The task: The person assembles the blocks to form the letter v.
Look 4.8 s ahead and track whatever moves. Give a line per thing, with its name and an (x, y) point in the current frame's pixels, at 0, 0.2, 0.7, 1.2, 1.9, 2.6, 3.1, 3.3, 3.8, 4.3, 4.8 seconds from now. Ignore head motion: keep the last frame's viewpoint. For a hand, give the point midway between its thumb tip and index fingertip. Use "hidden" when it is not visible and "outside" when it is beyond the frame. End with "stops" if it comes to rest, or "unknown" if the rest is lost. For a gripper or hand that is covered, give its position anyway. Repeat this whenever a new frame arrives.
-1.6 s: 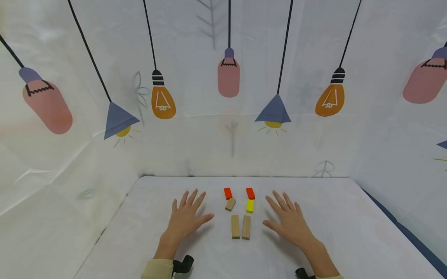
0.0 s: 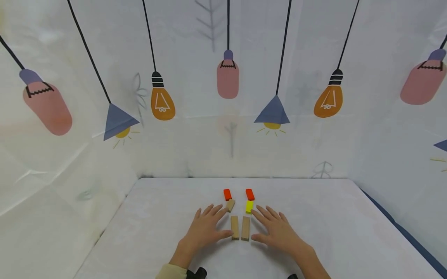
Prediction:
left hand: (231, 223) (233, 225) (237, 230) (239, 233) (239, 233) (238, 233) (237, 232) (236, 232) (235, 232) (235, 234) (235, 239)
right hand: (251, 226) (249, 229) (244, 234) (243, 234) (246, 235) (246, 236) (247, 235) (247, 233) stops

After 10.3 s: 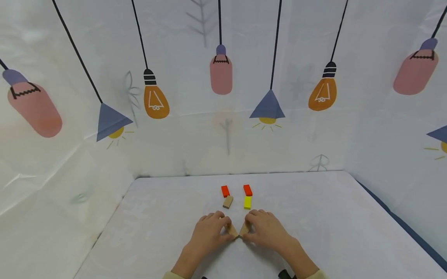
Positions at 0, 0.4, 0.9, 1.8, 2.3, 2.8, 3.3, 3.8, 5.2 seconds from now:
left hand: (232, 238) (235, 239) (237, 241) (243, 246) stops
right hand: (245, 235) (246, 234) (247, 228) (250, 210) (249, 207) (249, 210) stops

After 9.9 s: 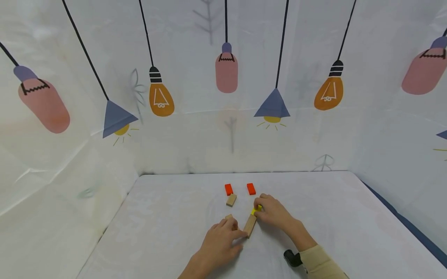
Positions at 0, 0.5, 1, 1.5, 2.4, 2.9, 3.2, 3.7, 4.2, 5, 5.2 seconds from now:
right hand: (257, 215) (255, 211) (255, 204) (255, 197) stops

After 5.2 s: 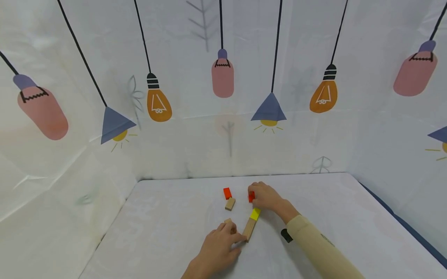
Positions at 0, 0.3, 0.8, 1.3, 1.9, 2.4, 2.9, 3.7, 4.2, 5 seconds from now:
red block: (251, 196) (252, 196) (255, 197) (256, 197) (258, 200) stops
right hand: (254, 202) (253, 201) (257, 201) (258, 203) (262, 206) stops

